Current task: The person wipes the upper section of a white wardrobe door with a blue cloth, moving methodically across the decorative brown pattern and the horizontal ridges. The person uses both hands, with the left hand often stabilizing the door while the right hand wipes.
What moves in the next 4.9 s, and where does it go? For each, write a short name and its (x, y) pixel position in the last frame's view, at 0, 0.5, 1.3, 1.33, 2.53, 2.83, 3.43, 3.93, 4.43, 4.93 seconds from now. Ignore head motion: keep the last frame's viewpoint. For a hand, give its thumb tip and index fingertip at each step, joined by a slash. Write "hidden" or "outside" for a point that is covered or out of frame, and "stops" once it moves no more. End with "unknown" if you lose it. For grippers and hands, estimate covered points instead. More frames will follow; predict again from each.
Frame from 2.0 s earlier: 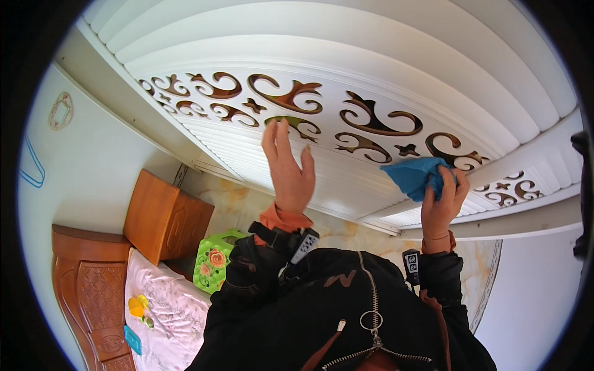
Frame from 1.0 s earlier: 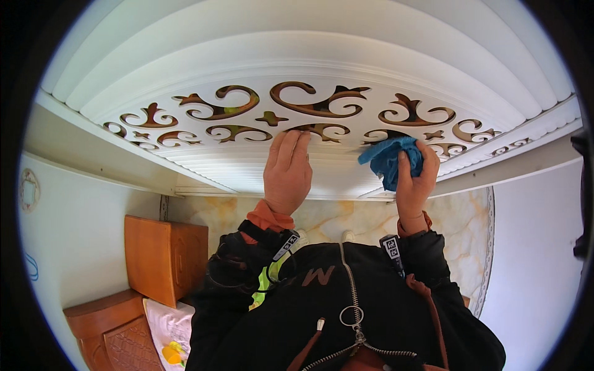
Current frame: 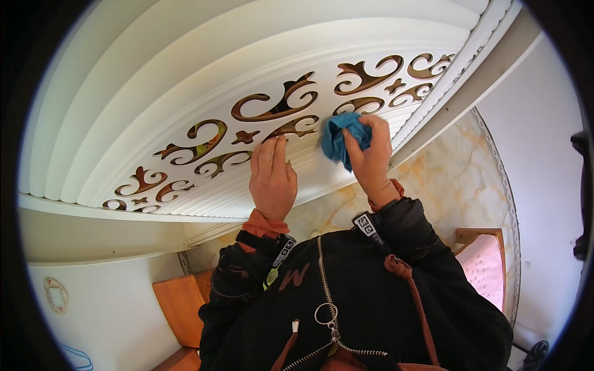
blue cloth: (343, 136) (340, 133) (328, 142) (327, 141) (353, 115) (361, 126) (362, 129) (344, 126) (328, 146) (353, 126)
right hand: (346, 135)/(356, 117) (354, 132)/(354, 112) (335, 133)/(345, 120) (329, 138)/(340, 123) (355, 113)/(359, 102) (374, 117)/(381, 109) (374, 121)/(377, 111) (349, 124)/(359, 108) (331, 143)/(339, 125) (364, 105)/(372, 101)

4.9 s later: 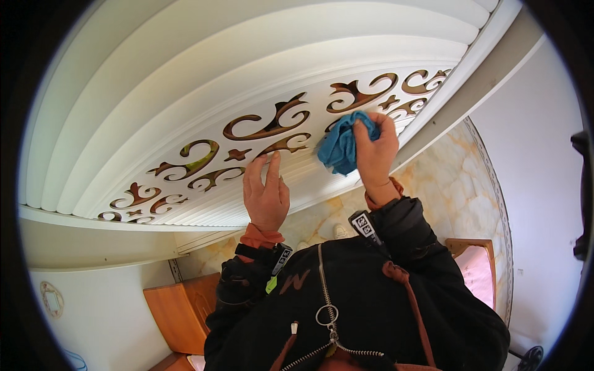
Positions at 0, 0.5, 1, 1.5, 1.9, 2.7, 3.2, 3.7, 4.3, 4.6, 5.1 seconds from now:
blue cloth: (345, 143) (347, 160) (334, 170) (372, 149) (351, 133) (405, 72) (437, 65) (355, 59) (420, 6) outside outside
left hand: (277, 181)/(278, 156) (276, 180)/(279, 155) (274, 181)/(277, 157) (272, 180)/(276, 157) (274, 181)/(278, 157) (276, 121)/(246, 99) (259, 124)/(219, 103) (256, 120)/(212, 99) (246, 88)/(189, 61) (248, 64)/(194, 24) (258, 43)/outside
right hand: (356, 121)/(365, 117) (346, 158)/(346, 150) (331, 171)/(330, 159) (372, 138)/(378, 130) (334, 131)/(340, 118) (410, 61)/(419, 47) (437, 56)/(445, 45) (298, 95)/(280, 68) (348, 12)/outside outside unknown

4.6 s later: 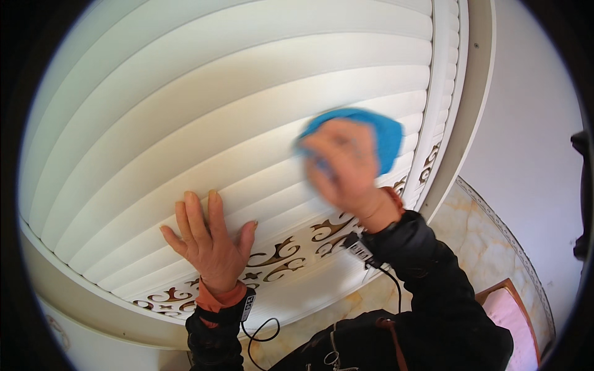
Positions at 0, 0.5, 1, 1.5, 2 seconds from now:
blue cloth: (360, 137) (334, 104) (415, 57) (400, 30) (122, 84)
left hand: (250, 219)/(212, 193) (254, 208)/(219, 176) (238, 208)/(198, 172) (215, 220)/(175, 188) (215, 212)/(145, 172)
right hand: (320, 158)/(310, 141) (277, 134)/(261, 110) (387, 28)/(390, 11) (361, 11)/outside (100, 153)/(80, 97)

